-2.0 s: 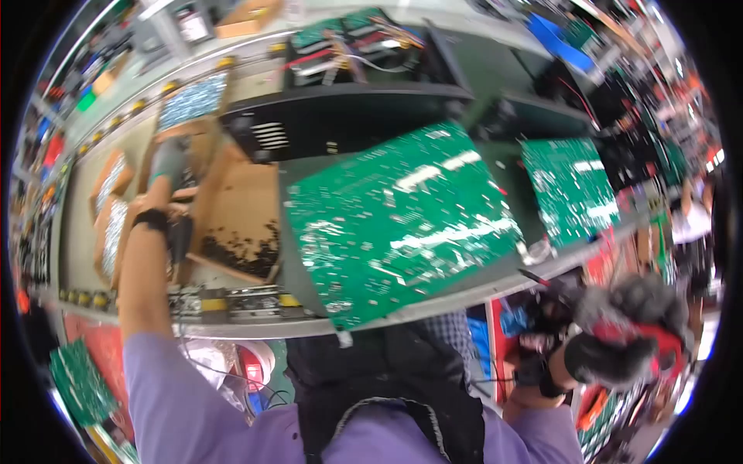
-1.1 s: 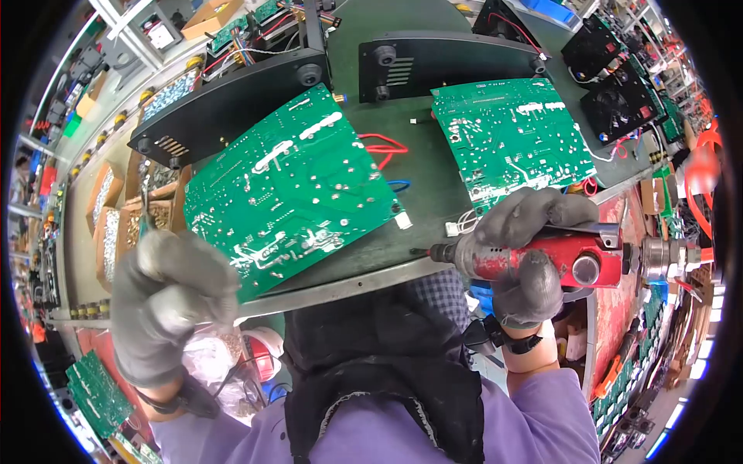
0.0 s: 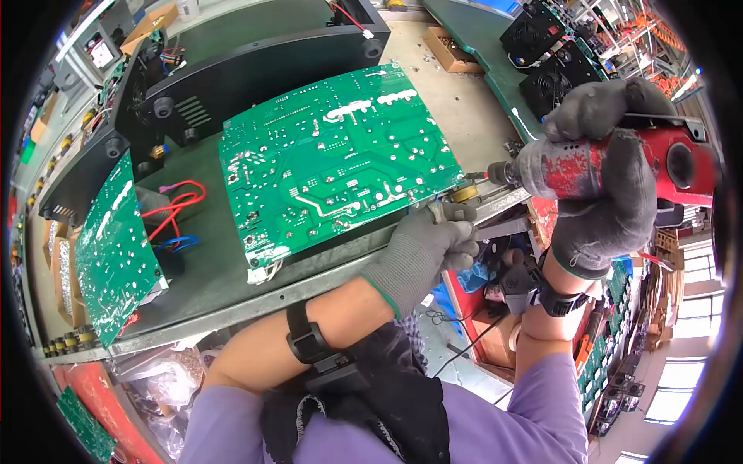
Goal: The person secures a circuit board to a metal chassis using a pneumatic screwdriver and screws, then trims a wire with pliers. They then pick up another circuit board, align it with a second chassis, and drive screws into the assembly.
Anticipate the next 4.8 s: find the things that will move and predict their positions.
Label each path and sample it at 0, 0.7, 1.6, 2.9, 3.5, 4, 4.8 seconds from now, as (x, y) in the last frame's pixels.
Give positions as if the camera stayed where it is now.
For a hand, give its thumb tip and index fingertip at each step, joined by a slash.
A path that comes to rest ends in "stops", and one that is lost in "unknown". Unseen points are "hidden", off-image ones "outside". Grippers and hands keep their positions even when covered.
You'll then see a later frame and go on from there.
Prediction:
red pneumatic screwdriver: (598, 168) (570, 136) (554, 132) (553, 130) (553, 131) (553, 130) (558, 133)
small metal bracket: (379, 272) (459, 192) stops
left hand: (468, 225)/(473, 218) (468, 202)/(476, 206) (471, 200)/(476, 205) (473, 195)/(480, 206) (472, 195)/(480, 206) (474, 195)/(479, 206) (478, 197)/(480, 212)
right hand: (632, 149)/(625, 76) (561, 119)/(564, 58) (558, 110)/(556, 42) (560, 109)/(562, 43) (551, 113)/(560, 51) (562, 108)/(558, 45) (574, 111)/(568, 47)

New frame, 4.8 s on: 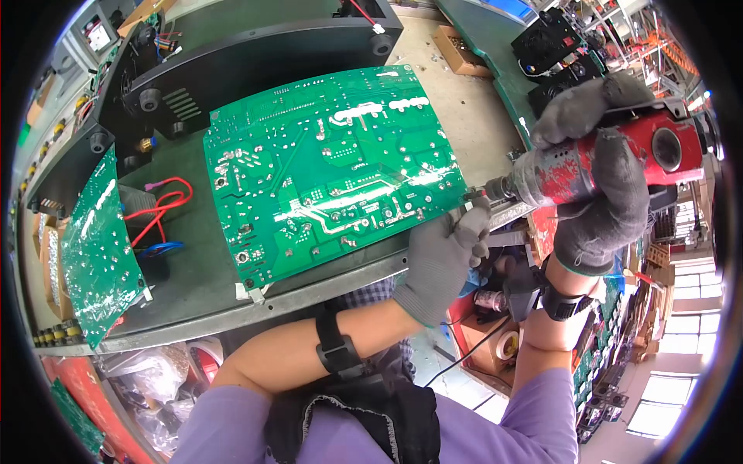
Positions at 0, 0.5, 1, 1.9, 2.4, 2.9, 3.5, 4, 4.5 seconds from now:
red pneumatic screwdriver: (586, 166) (618, 200) (653, 247) (224, 419) (238, 367) (571, 250) (563, 275) stops
green circuit board: (333, 171) (329, 183) (332, 162) (318, 170) (316, 167) (334, 166) (340, 162) outside outside
left hand: (484, 211)/(484, 227) (209, 265)/(224, 221) (238, 253)/(198, 191) (244, 235)/(257, 248) (243, 229)/(256, 245) (242, 234)/(253, 245) (247, 246)/(248, 196) unknown
right hand: (602, 143)/(599, 75) (638, 183)/(630, 94) (682, 253)/(688, 193) (176, 431)/(157, 315) (198, 301)/(244, 234) (549, 250)/(580, 230) (455, 171)/(453, 151) unknown

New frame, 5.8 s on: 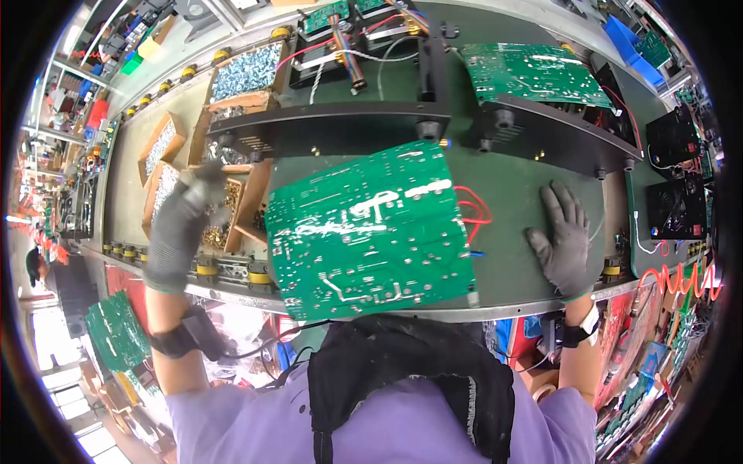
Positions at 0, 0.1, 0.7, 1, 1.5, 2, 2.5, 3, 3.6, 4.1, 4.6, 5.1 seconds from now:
green circuit board: (369, 232) (369, 232) (434, 263) (449, 261) (455, 258) (266, 31) (365, 88) (418, 120) (430, 100) (424, 74) (435, 120) (432, 116)
black metal chassis: (334, 128) (334, 128) (334, 128) (334, 128) (334, 128) (334, 128) (334, 128) (334, 128) (445, 173) (430, 136) (449, 214) (462, 199)
dark green work pallet: (488, 186) (509, 190) (544, 221) stops
left hand: (201, 181)/(219, 167) (234, 213)/(246, 203) (284, 261)/(299, 246) (353, 375)/(338, 353) (384, 301)/(388, 250) (109, 125)/(141, 93) (254, 89)/(267, 77) (342, 128)/(365, 127) (366, 108)/(371, 140) (362, 78)/(367, 99) (379, 123)/(389, 143) (330, 158)/(336, 177)
right hand: (527, 232)/(549, 188) (539, 234)/(560, 191) (585, 262)/(571, 235) (578, 265)/(573, 237) (556, 276)/(562, 248) (492, 76)/(501, 38) (528, 208)/(543, 155) (534, 251)/(559, 209) (467, 174)/(476, 146) (452, 125)/(461, 102) (485, 211)/(487, 182) (528, 301)/(540, 284)

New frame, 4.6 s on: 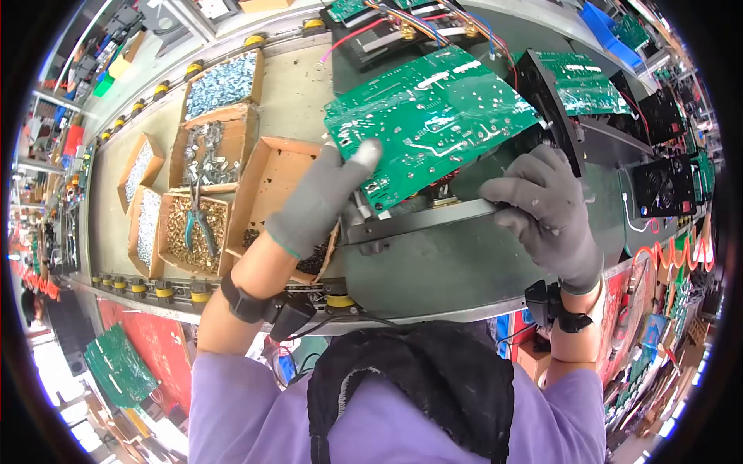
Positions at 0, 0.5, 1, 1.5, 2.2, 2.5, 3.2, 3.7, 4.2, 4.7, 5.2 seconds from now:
red pneumatic screwdriver: (626, 320) (626, 320) (626, 320) (626, 320) (582, 322) (455, 318) (432, 307) (446, 321) (430, 322) (445, 326) (524, 326)
black metal chassis: (447, 217) (459, 201) stops
left hand: (374, 134)/(381, 150) (322, 173)/(328, 190) (367, 276)/(362, 264) (388, 274)/(379, 265) (357, 269)/(344, 272) (339, 270)/(326, 270) (331, 268)/(336, 257) (361, 274)/(376, 268) (336, 261)/(355, 270) (289, 222)/(320, 225) (397, 145)/(408, 132)
right hand: (491, 220)/(491, 190) (532, 297)/(544, 281) (602, 319)/(613, 310) (624, 328)/(630, 314) (579, 327)/(591, 313) (460, 338)/(471, 309) (439, 330)/(454, 297) (447, 347)/(462, 309) (432, 347)/(444, 309) (439, 356)/(455, 313) (499, 359)/(516, 316)

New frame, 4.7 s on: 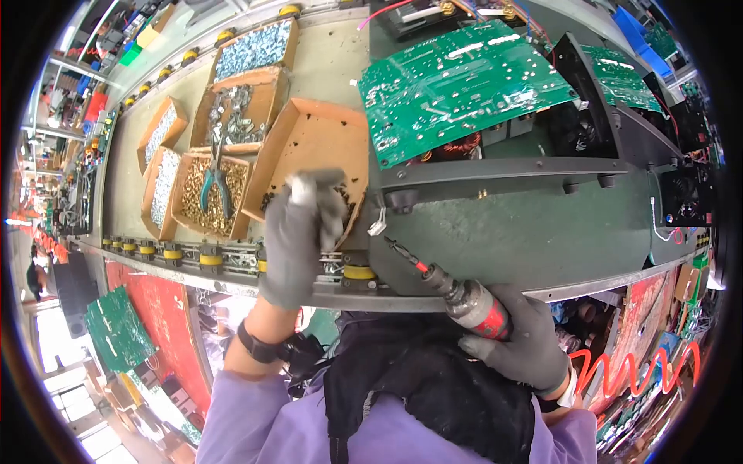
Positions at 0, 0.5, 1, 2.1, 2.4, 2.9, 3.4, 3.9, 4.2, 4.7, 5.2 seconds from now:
red pneumatic screwdriver: (474, 307) (550, 316) (538, 373) (481, 365) (482, 362) (491, 363) (490, 362) (489, 358) (489, 354) (488, 351) (485, 346)
green circuit board: (461, 89) (471, 89) (477, 130) (481, 126) (481, 126) (484, 124) (479, 122) (478, 123) (475, 119) (473, 121) (470, 113)
left hand: (314, 172)/(346, 184) (437, 99)/(447, 96) (476, 176)/(475, 145) (474, 177)/(480, 146) (473, 177)/(478, 143) (474, 176)/(482, 143) (473, 176)/(479, 141) (470, 176)/(476, 140) (457, 160)/(472, 132) (465, 162)/(473, 130) (457, 151)/(472, 121)
right hand: (463, 343)/(485, 294) (524, 353)/(547, 307) (530, 424)/(533, 359) (449, 401)/(494, 359) (449, 399)/(494, 359) (457, 401)/(503, 365) (457, 400)/(502, 364) (457, 399)/(499, 359) (456, 396)/(499, 350) (456, 394)/(498, 343) (453, 391)/(493, 341)

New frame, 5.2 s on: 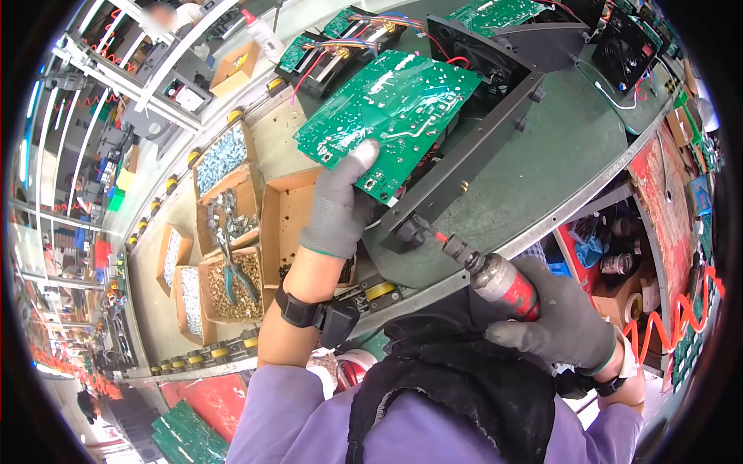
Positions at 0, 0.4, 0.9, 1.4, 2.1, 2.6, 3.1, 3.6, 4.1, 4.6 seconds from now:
red pneumatic screwdriver: (500, 283) (501, 285) (499, 283) (504, 284) (509, 284) (534, 280) (517, 281) (497, 286) (593, 240) (572, 254)
black metal chassis: (464, 159) (464, 159) (464, 159) (464, 159) (464, 159) (464, 159) (464, 159) (464, 159) (461, 157) (483, 140)
left hand: (376, 146)/(384, 123) (379, 147)/(383, 126) (373, 147)/(383, 127) (379, 146)/(386, 126) (387, 148)/(386, 131) (335, 175)/(352, 188) (329, 260)/(322, 255) (404, 281)/(407, 283) (500, 201)/(502, 191) (520, 186)/(522, 192)
right hand: (492, 336)/(508, 277) (493, 335)/(510, 276) (490, 336)/(506, 275) (493, 337)/(513, 273) (493, 345)/(511, 274) (531, 346)/(534, 258) (528, 332)/(511, 267) (510, 339)/(495, 266) (600, 275)/(583, 236) (578, 292)/(568, 246)

